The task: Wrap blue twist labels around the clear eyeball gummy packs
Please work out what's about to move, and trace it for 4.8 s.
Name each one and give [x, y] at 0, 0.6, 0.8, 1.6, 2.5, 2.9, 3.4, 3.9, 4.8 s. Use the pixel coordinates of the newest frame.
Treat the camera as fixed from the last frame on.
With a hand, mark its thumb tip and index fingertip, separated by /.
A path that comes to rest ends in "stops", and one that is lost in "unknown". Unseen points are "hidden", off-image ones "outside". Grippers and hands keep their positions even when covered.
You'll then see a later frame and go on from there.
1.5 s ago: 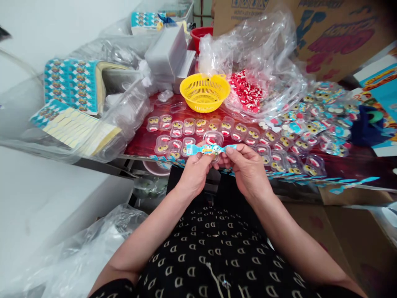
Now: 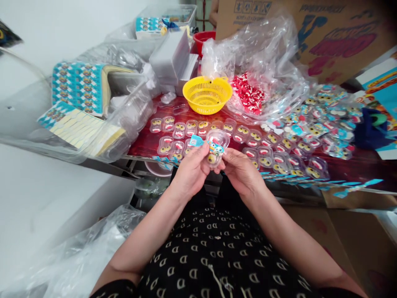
clear eyeball gummy pack: [216, 148] [227, 157] [238, 168] [230, 158] [242, 183] [235, 191] [271, 161] hidden hidden
blue twist label: [214, 148] [222, 157] [231, 168] [227, 157] [233, 180] [228, 188] [269, 164] hidden hidden
left hand: [212, 141]/[220, 156] [227, 154]/[229, 172] [237, 164]/[233, 186] [217, 150]/[216, 154] [238, 180]/[233, 177] [235, 184]/[235, 164] [243, 177]/[247, 170] [231, 154]/[233, 152] [247, 160]/[240, 152]
right hand: [220, 151]/[220, 159] [227, 164]/[221, 162] [229, 170]/[220, 165] [234, 161]/[236, 162] [239, 177]/[233, 172] [238, 184]/[230, 180] [272, 160]/[267, 160] [315, 109]/[317, 108] [250, 152]/[252, 152]

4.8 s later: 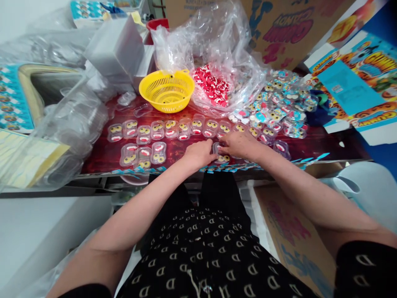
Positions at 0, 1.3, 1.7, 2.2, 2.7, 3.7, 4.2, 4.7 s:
clear eyeball gummy pack: [221, 152] [208, 153] [205, 161] [195, 159] [170, 157] [174, 155] stops
left hand: [218, 156]/[211, 149] [208, 144]/[215, 150] [208, 159]/[207, 158] [198, 157]/[196, 158] [177, 152]/[174, 153] [187, 160]/[186, 161] [175, 147]/[184, 158] [176, 148]/[185, 160]
right hand: [220, 148]/[223, 147] [208, 148]/[203, 138] [206, 155]/[203, 140] [205, 156]/[204, 150] [205, 173]/[204, 181] [194, 153]/[201, 162] [192, 154]/[197, 161] [184, 156]/[191, 164]

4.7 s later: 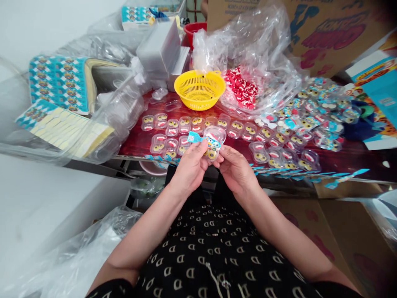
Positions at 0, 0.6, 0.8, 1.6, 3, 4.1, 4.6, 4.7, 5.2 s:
clear eyeball gummy pack: [213, 143] [226, 154] [216, 147] [222, 157] [283, 114] hidden hidden hidden hidden
blue twist label: [212, 143] [221, 152] [214, 146] [220, 154] [283, 114] hidden hidden hidden hidden
clear eyeball gummy pack: [259, 153] [259, 153] [259, 153] [259, 153] [259, 153] [258, 150] [252, 149] [249, 149] [246, 147]
left hand: [210, 139]/[217, 151] [222, 149]/[224, 153] [214, 145]/[217, 148] [220, 151]/[221, 152] [223, 137]/[220, 137] [217, 146]/[219, 146] stops
right hand: [217, 148]/[221, 157] [221, 153]/[222, 152] [223, 156]/[222, 152] [226, 160]/[223, 157] [285, 109]/[287, 117] [255, 149]/[259, 140] [249, 151]/[254, 138] [247, 152]/[250, 139] [241, 149]/[245, 144]

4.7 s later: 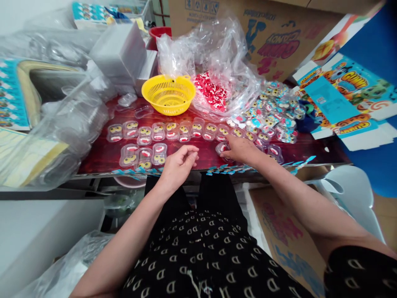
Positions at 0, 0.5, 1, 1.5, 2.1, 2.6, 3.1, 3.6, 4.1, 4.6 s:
clear eyeball gummy pack: [224, 151] [221, 149] [204, 145] [196, 154] [182, 158] [181, 160] [187, 154] [186, 151] stops
blue twist label: hidden hidden hidden hidden hidden hidden [196, 157] [188, 152] [188, 151] [184, 152]
left hand: [195, 154]/[197, 152] [194, 154]/[196, 150] [202, 151]/[202, 155] [194, 151]/[196, 156] [185, 155]/[185, 159] [182, 156]/[182, 159] [188, 156]/[186, 151] [189, 157]/[188, 155] [188, 156]/[187, 155] [181, 147]/[186, 153]
right hand: [222, 153]/[225, 141] [216, 151]/[220, 147] [207, 136]/[204, 135] [197, 148]/[197, 143] [205, 163]/[200, 156] [213, 170]/[212, 177] [205, 153]/[209, 157] [196, 151]/[200, 156] [195, 151]/[199, 156] [197, 153]/[193, 159]

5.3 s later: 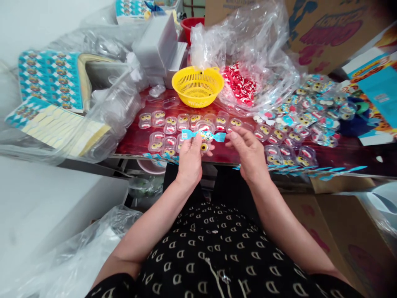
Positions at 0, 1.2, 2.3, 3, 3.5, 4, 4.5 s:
clear eyeball gummy pack: [203, 137] [216, 147] [216, 156] [218, 149] [235, 143] hidden hidden
blue twist label: [205, 135] [214, 146] [214, 156] [218, 149] [235, 139] hidden hidden
left hand: [201, 131]/[204, 138] [213, 139]/[216, 154] [219, 148]/[219, 148] [211, 147]/[219, 148] [228, 141]/[226, 148] [224, 139]/[222, 140] [225, 146]/[227, 146]
right hand: [229, 135]/[231, 131] [215, 144]/[212, 147] [221, 159]/[219, 155] [219, 150]/[218, 150] [237, 139]/[235, 143] [300, 92]/[298, 91] [254, 132]/[250, 132]

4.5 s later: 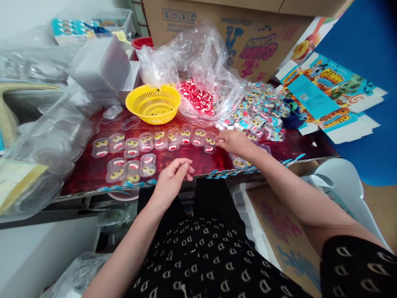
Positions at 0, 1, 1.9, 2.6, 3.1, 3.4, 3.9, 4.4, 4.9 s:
clear eyeball gummy pack: [210, 143] [207, 143] [203, 142] [188, 135] [170, 154] [170, 159] [176, 166] [175, 165] [184, 166]
left hand: [189, 164]/[192, 163] [189, 163]/[192, 162] [193, 156]/[192, 156] [198, 139]/[204, 136] unknown
right hand: [219, 142]/[216, 141] [203, 152]/[204, 139] [198, 148]/[199, 140] [186, 139]/[190, 138] [168, 157]/[168, 144] [166, 171]/[164, 151] [180, 180]/[167, 152] [180, 161]/[174, 150] [182, 159]/[187, 160]

